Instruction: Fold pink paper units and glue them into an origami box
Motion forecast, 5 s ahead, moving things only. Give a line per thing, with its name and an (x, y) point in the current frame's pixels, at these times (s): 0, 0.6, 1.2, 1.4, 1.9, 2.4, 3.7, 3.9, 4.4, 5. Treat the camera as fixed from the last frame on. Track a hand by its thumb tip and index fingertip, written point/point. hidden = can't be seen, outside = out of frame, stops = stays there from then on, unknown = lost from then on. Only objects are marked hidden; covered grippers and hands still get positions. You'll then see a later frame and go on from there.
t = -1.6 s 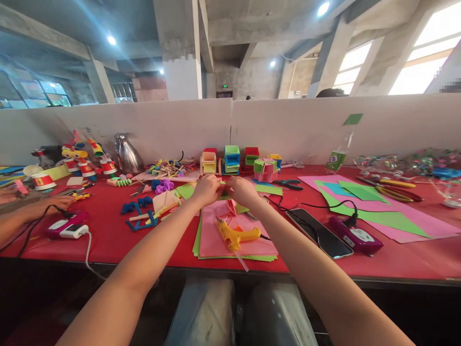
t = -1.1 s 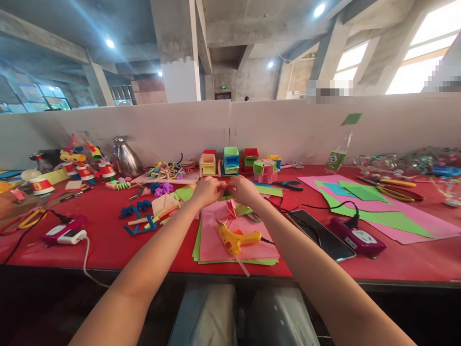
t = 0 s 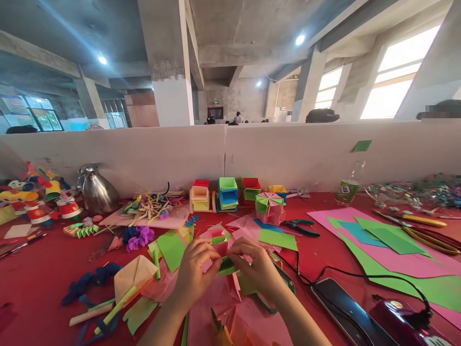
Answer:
yellow hot glue gun: (225, 336) (225, 336) (225, 336) (225, 336) (225, 336) (245, 293) (239, 287) (243, 284) (247, 280) outside
green and pink origami assembly: (225, 259) (219, 259) (216, 272) (219, 272) (206, 258) (203, 244) (214, 252) (214, 252) (213, 252) (196, 237)
left hand: (220, 258)/(222, 261) (215, 257)/(217, 261) (202, 252)/(209, 247) (219, 274)/(216, 264) (199, 248)/(199, 257) (197, 246)/(197, 248) (209, 256)/(209, 254) (209, 257)/(209, 255) (209, 257)/(208, 255) (190, 238)/(188, 238)
right hand: (231, 253)/(227, 259) (225, 254)/(221, 259) (226, 265)/(219, 263) (228, 265)/(221, 262) outside/(232, 319) (254, 319)/(244, 296) (236, 301)/(238, 307) (239, 295)/(245, 306) (243, 290)/(248, 303) outside/(220, 336)

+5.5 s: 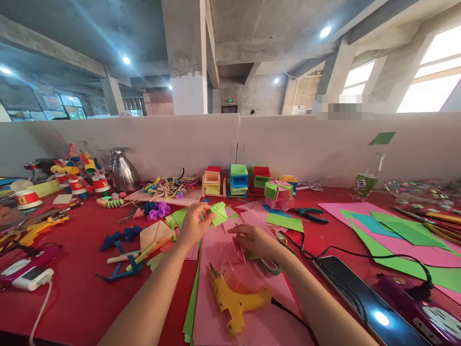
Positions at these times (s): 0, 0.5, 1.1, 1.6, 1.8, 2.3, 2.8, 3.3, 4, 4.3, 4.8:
green and pink origami assembly: (218, 213) (227, 218) (235, 223) (236, 223) (236, 223) (238, 225) (238, 224) (236, 226) (237, 234) stops
folded pink paper unit: (240, 245) (247, 242) (243, 238) (244, 235) (244, 236) (246, 237) (246, 238) (240, 238) (238, 244) stops
left hand: (212, 212)/(212, 211) (221, 219)/(221, 218) (232, 230)/(232, 228) (234, 233)/(234, 231) (234, 234)/(235, 233) (235, 235)/(237, 234) (233, 236)/(238, 236) (233, 230)/(233, 239) (236, 246)/(235, 248) (236, 240)/(234, 246) (234, 239)/(233, 243)
right hand: (240, 234)/(227, 232) (252, 238)/(246, 240) (249, 228)/(246, 230) (251, 225)/(246, 225) (250, 227)/(244, 223) (251, 227)/(247, 229) (251, 227)/(248, 230) (247, 229)/(244, 232) (243, 243)/(239, 250) (244, 242)/(238, 246) (246, 238)/(240, 243)

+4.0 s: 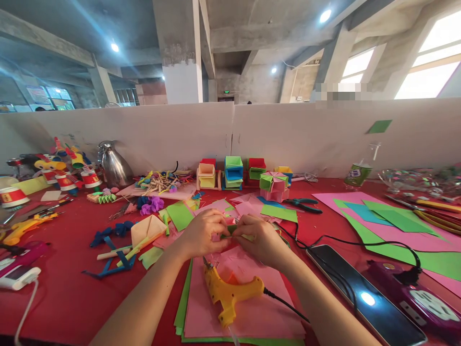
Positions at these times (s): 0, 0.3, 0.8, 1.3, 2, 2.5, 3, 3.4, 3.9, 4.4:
yellow hot glue gun: (228, 292) (228, 292) (228, 292) (228, 292) (228, 292) (228, 292) (228, 292) (225, 292) (244, 227) (242, 231)
green and pink origami assembly: (230, 227) (230, 226) (231, 223) (225, 218) (224, 214) (226, 216) (218, 212) (212, 207) (214, 209) (216, 212)
folded pink paper unit: (231, 236) (230, 236) (231, 235) (225, 228) (224, 223) (229, 225) (220, 214) (214, 204) (216, 205) (218, 208)
left hand: (229, 239)/(228, 241) (229, 233)/(227, 239) (227, 232)/(226, 236) (220, 223)/(219, 230) (216, 217)/(217, 222) (226, 225)/(225, 223) (210, 209)/(211, 212) (202, 202)/(202, 205) (207, 205)/(205, 208) (209, 209)/(207, 211)
right hand: (236, 235)/(232, 243) (237, 235)/(231, 238) (240, 231)/(233, 236) (236, 225)/(230, 223) (234, 229)/(229, 229) (237, 222)/(233, 221) (262, 229)/(252, 229) (244, 303)/(232, 287) (238, 238)/(241, 240) (238, 242)/(241, 247)

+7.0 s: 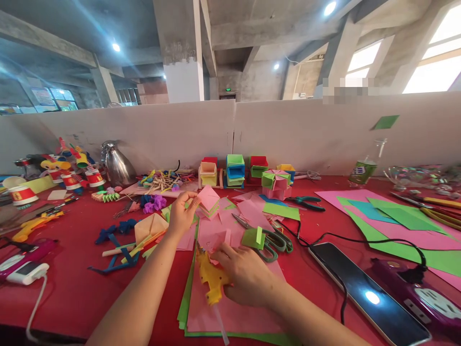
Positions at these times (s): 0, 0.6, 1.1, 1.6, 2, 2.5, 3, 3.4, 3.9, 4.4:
green and pink origami assembly: (208, 206) (219, 210) (224, 214) (228, 214) (231, 214) (231, 215) (232, 216) stops
folded pink paper unit: (208, 198) (220, 206) (226, 213) (231, 222) (236, 220) (234, 220) (236, 221) (236, 222) (235, 222) (235, 225)
folded green paper unit: (253, 238) (252, 240) (246, 241) (244, 232) (245, 231) (245, 232) (247, 236) (245, 237) (242, 238) (238, 238)
left hand: (199, 198)/(199, 199) (210, 203)/(210, 205) (218, 210)/(217, 213) (230, 223)/(227, 226) (232, 228)/(231, 227) (233, 232)/(234, 229) (235, 237)/(237, 235) (237, 238)/(234, 235) (234, 229)/(230, 236) (234, 233)/(231, 240)
right hand: (227, 287)/(213, 263) (270, 237)/(251, 234) (250, 232)/(248, 234) (250, 223)/(253, 225) (249, 220)/(252, 222) (248, 220)/(249, 217) (248, 224)/(246, 223) (247, 224)/(247, 227) (246, 226)/(245, 229) (242, 232)/(240, 233)

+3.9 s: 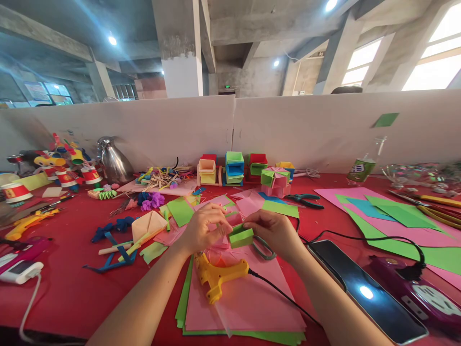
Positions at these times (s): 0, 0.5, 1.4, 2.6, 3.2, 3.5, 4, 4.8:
yellow hot glue gun: (217, 273) (217, 273) (217, 273) (217, 273) (216, 277) (241, 233) stops
green and pink origami assembly: (230, 214) (232, 217) (231, 214) (218, 209) (216, 207) (215, 205) (223, 209) (223, 209)
folded green paper unit: (241, 235) (237, 236) (233, 230) (216, 205) (208, 200) (211, 199) (223, 204) (223, 204)
left hand: (233, 227)/(229, 234) (233, 231)/(230, 237) (229, 223)/(229, 230) (210, 203)/(213, 195) (200, 195)/(200, 188) (205, 199)/(204, 188) (217, 208)/(216, 195) (218, 208)/(217, 194)
right hand: (245, 223)/(244, 226) (241, 229)/(240, 231) (240, 225)/(232, 221) (223, 274)/(215, 255) (232, 279)/(221, 269) (234, 240)/(235, 240) (237, 239)/(239, 243) (239, 238)/(242, 243)

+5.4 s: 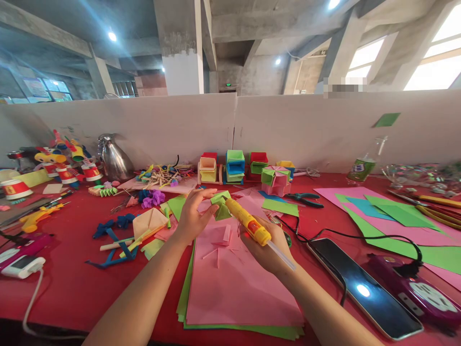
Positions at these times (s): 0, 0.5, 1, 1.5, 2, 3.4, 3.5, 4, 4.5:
yellow hot glue gun: (249, 222) (251, 221) (250, 217) (242, 224) (284, 220) (296, 233) stops
green and pink origami assembly: (221, 208) (221, 207) (220, 205) (212, 198) (207, 195) (228, 207) (228, 208) (230, 208) (232, 209)
folded green paper unit: (221, 203) (220, 203) (218, 201) (206, 193) (202, 189) (233, 211) stops
folded pink paper unit: (223, 235) (223, 235) (223, 235) (223, 235) (223, 235) (235, 225) (237, 225) (240, 224) (242, 226)
left hand: (218, 205)/(216, 192) (217, 204)/(215, 191) (212, 200)/(209, 186) (199, 194)/(196, 182) (196, 192)/(192, 181) (222, 217)/(234, 204) (222, 217)/(234, 205) (225, 219)/(236, 207) (226, 221)/(237, 211)
right hand: (244, 230)/(247, 236) (245, 227)/(249, 234) (245, 222)/(250, 226) (245, 233)/(248, 227) (286, 231)/(292, 219) (243, 221)/(238, 224) (244, 219)/(239, 222) (245, 217)/(244, 219) (246, 217)/(242, 213)

